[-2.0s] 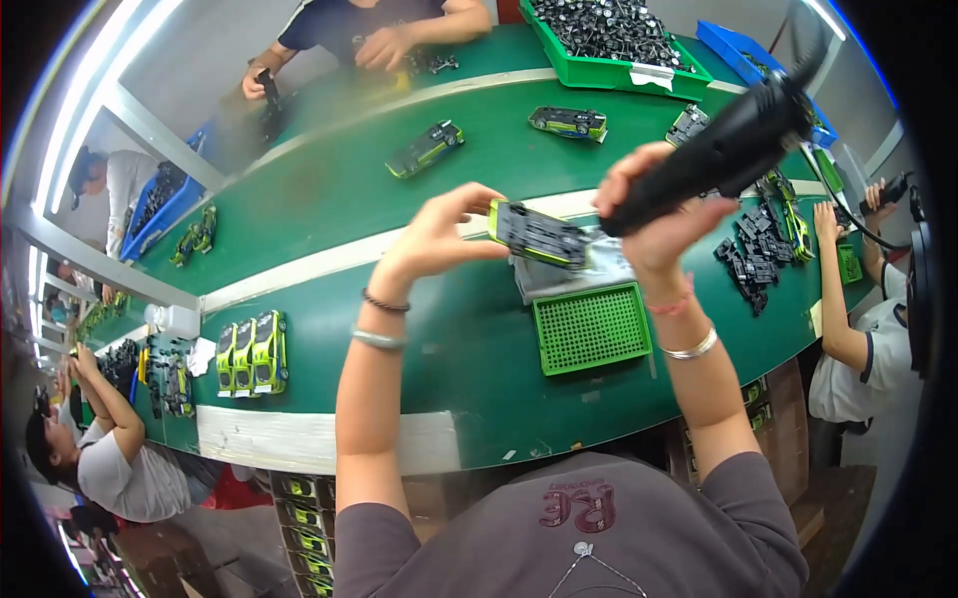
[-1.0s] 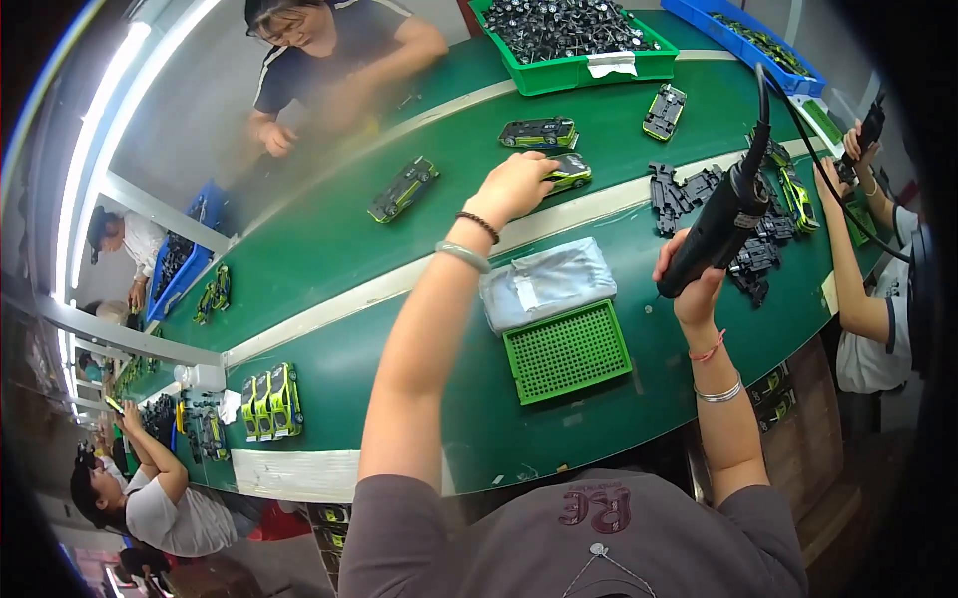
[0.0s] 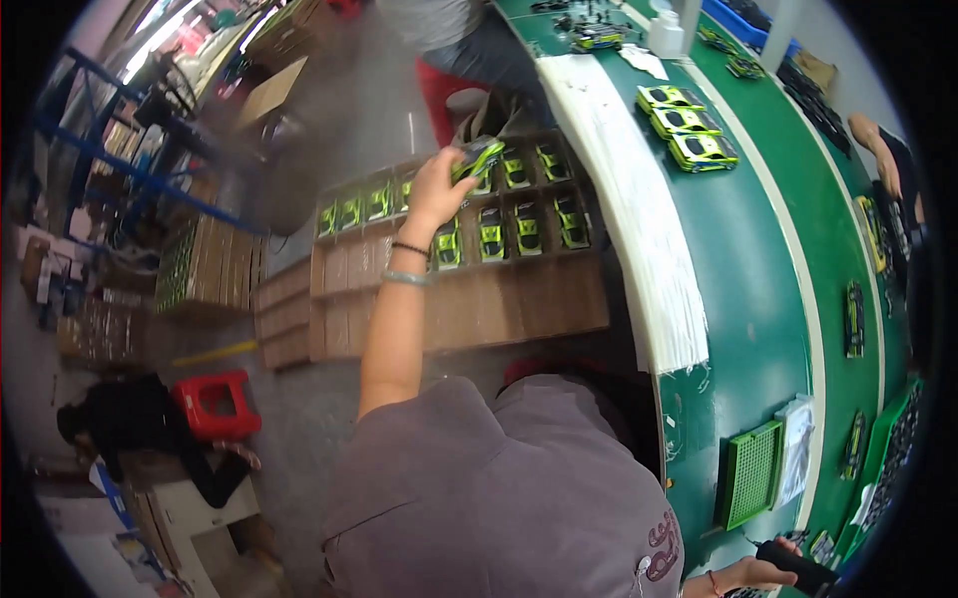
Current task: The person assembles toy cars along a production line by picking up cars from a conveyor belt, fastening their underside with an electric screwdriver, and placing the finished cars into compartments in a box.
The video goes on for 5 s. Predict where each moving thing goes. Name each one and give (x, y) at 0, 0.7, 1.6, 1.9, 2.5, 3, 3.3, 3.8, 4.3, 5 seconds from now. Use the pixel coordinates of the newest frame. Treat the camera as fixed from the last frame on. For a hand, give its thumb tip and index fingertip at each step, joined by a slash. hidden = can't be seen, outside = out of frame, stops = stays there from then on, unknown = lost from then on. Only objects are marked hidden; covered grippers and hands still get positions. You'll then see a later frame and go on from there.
black electric screwdriver: (798, 568) (793, 578) (785, 579) (785, 579) (785, 580) (784, 585) (785, 593) (803, 548) (811, 530) hidden
lime green and black toy car: (477, 160) (386, 254) hidden hidden hidden hidden hidden hidden hidden hidden
lime green and black toy car: (853, 318) (853, 318) (853, 318) (853, 318) (833, 423) (799, 461) stops
left hand: (473, 180)/(460, 160) (423, 236)/(412, 239) (695, 177)/(694, 164) (827, 329)/(850, 318) (818, 418)/(856, 411) (782, 453)/(818, 453) (783, 442)/(807, 447) unknown
right hand: (790, 584)/(796, 547) (784, 593)/(794, 553) (768, 589)/(779, 550) (769, 587)/(777, 548) (770, 586)/(779, 544) (764, 595)/(780, 548) outside/(796, 543) (776, 571)/(797, 490) (789, 546)/(797, 478) (813, 581)/(836, 510)

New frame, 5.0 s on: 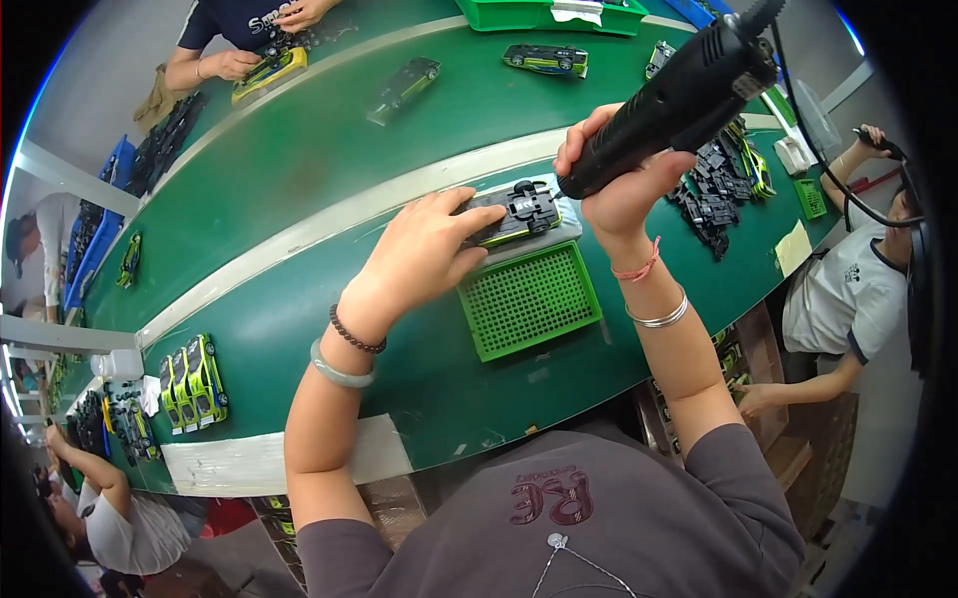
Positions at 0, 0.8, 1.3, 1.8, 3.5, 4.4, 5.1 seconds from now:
black electric screwdriver: (669, 108) (650, 198) (632, 204) (619, 199) (674, 129) (610, 201) (555, 94)
lime green and black toy car: (507, 214) (506, 214) (505, 214) hidden (508, 215) (500, 213) (468, 228)
right hand: (709, 174)/(585, 126) (685, 278)/(555, 229) (658, 283)/(542, 234) (661, 278)/(535, 236) (719, 189)/(584, 129) (632, 282)/(523, 230) (620, 167)/(452, 135)

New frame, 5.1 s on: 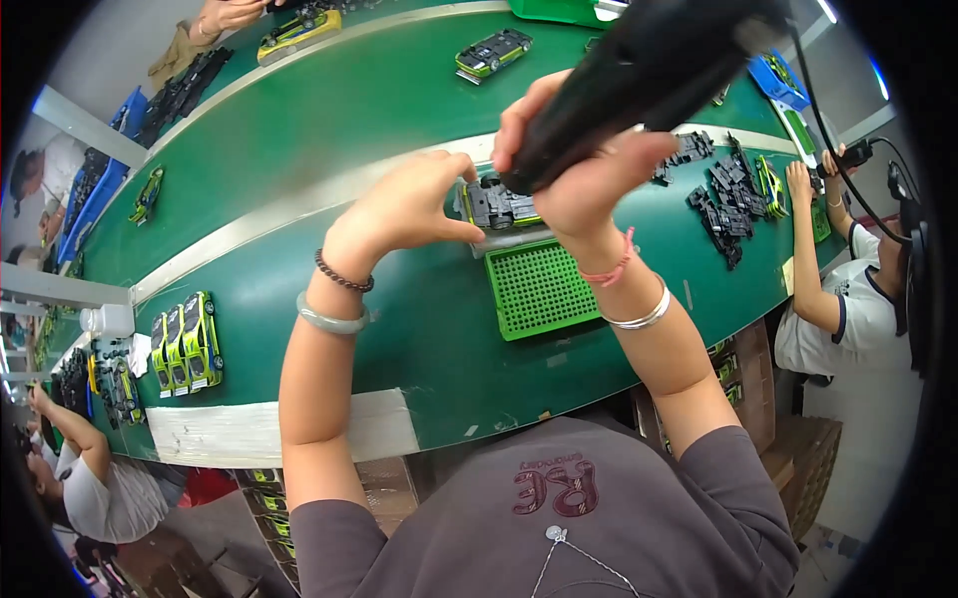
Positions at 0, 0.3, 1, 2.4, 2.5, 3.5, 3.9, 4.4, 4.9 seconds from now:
black electric screwdriver: (636, 82) (571, 75) (601, 166) (544, 77) (534, 81) (758, 127) (727, 178) (729, 184) (712, 175)
lime green and black toy car: (506, 203) (503, 208) (499, 200) (500, 209) (505, 209) (494, 173) (320, 136) (533, 94) (219, 190)
left hand: (472, 232)/(471, 173) (479, 233)/(482, 172) (481, 234)/(474, 179) (485, 241)/(484, 182) (484, 241)/(482, 184) (455, 188)/(451, 136) (333, 147)/(327, 120) (515, 109)/(513, 86) (212, 229)/(197, 204)
right hand: (694, 159)/(519, 104) (621, 138)/(488, 121) (641, 237)/(525, 197) (578, 135)/(476, 131) (566, 129)/(473, 135) (759, 205)/(645, 127) (725, 219)/(662, 186) (728, 230)/(662, 190) (720, 207)/(663, 181)

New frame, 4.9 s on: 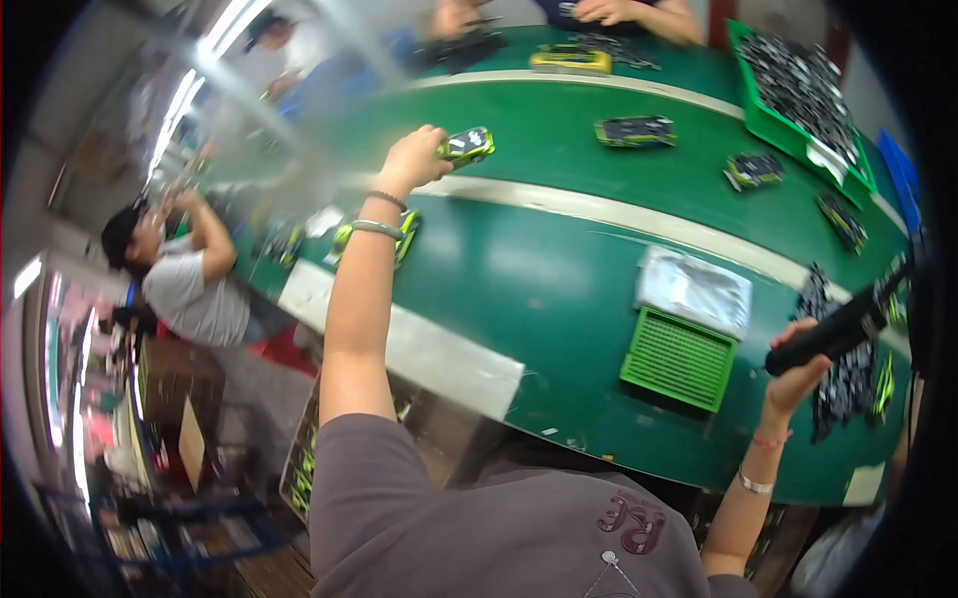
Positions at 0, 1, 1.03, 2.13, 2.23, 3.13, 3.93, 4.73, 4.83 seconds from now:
black electric screwdriver: (831, 332) (763, 337) (759, 361) stops
lime green and black toy car: (465, 147) (462, 309) (473, 310) (565, 326) (563, 326) (555, 305) (481, 329) (465, 335) (416, 385)
left hand: (445, 170)/(442, 145) (446, 292)/(466, 281) (462, 292)/(482, 280) (500, 288)/(579, 288) (497, 284)/(576, 284) (482, 273)/(561, 266) (478, 351)/(474, 310) (454, 369)/(450, 336) (411, 420)/(399, 386)
right hand: (826, 366)/(799, 326) (758, 350)/(773, 341) (741, 341)/(752, 326) (592, 424)/(618, 330) (594, 420)/(628, 328) (570, 464)/(595, 388) (683, 416)/(691, 410) (766, 441)/(746, 430) (773, 435)/(748, 430)

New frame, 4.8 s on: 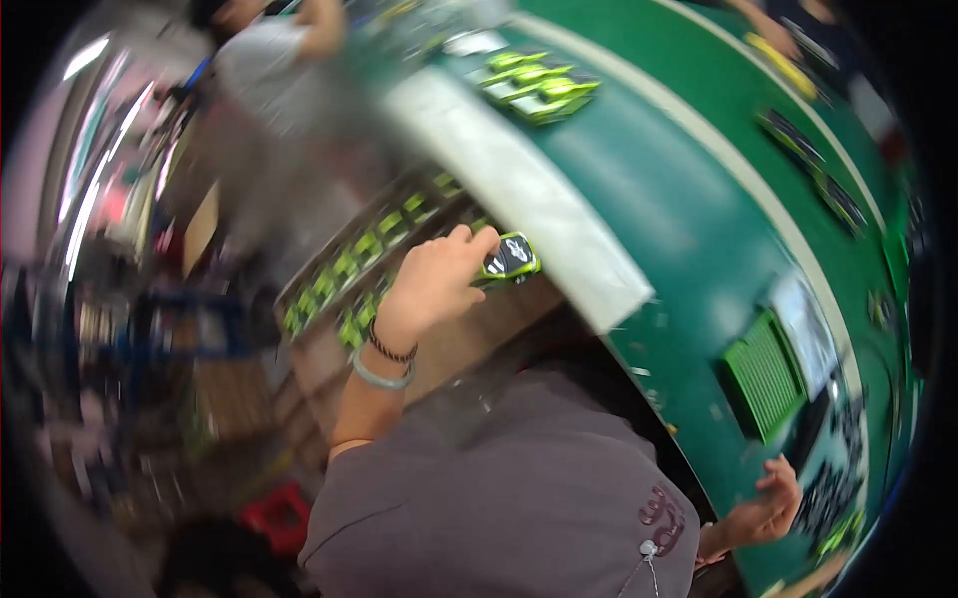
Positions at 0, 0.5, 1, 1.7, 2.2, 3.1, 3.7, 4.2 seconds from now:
black electric screwdriver: (808, 429) (808, 429) (808, 429) (802, 411) (805, 418) (843, 495) (856, 405) (852, 391)
lime green and black toy car: (504, 259) (326, 359) hidden hidden hidden hidden hidden hidden
lime green and black toy car: (840, 202) (840, 202) (840, 202) (848, 214) (854, 284) (818, 331) (816, 326) (817, 323)
left hand: (479, 295)/(486, 251) (329, 361)/(313, 360) (304, 209)/(294, 204) (832, 218)/(844, 201) (819, 278)/(847, 268) (781, 320)/(812, 333) stops
right hand: (793, 494)/(775, 477) (796, 444)/(775, 431) (815, 455)/(802, 448) (784, 436)/(812, 445) (789, 440)/(807, 450) (820, 521)/(837, 441) (829, 456)/(819, 353) (827, 431)/(813, 343)

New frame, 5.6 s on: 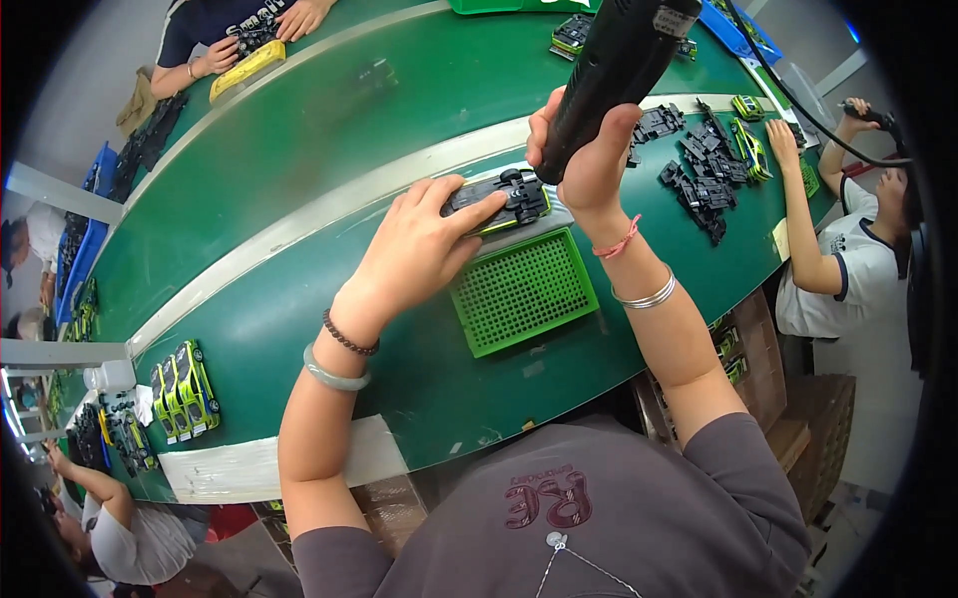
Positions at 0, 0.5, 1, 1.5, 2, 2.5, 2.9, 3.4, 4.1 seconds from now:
black electric screwdriver: (617, 78) (620, 79) (559, 158) (543, 165) (503, 165) (506, 80) (444, 88) (406, 103) (693, 172)
lime green and black toy car: (497, 203) (498, 203) (451, 215) (444, 216) (440, 216) (450, 220) (455, 221) (496, 201) (251, 199)
left hand: (471, 240)/(503, 198) (476, 241)/(506, 198) (427, 251)/(426, 193) (431, 250)/(424, 193) (438, 253)/(426, 195) (438, 254)/(430, 195) (435, 252)/(424, 203) (439, 255)/(427, 206) (253, 212)/(244, 188)
right hand: (639, 105)/(545, 121) (649, 110)/(550, 113) (603, 241)/(470, 200) (563, 255)/(456, 213) (525, 268)/(438, 222) (552, 167)/(412, 140) (467, 130)/(398, 154) (433, 152)/(393, 168) (712, 223)/(642, 174)

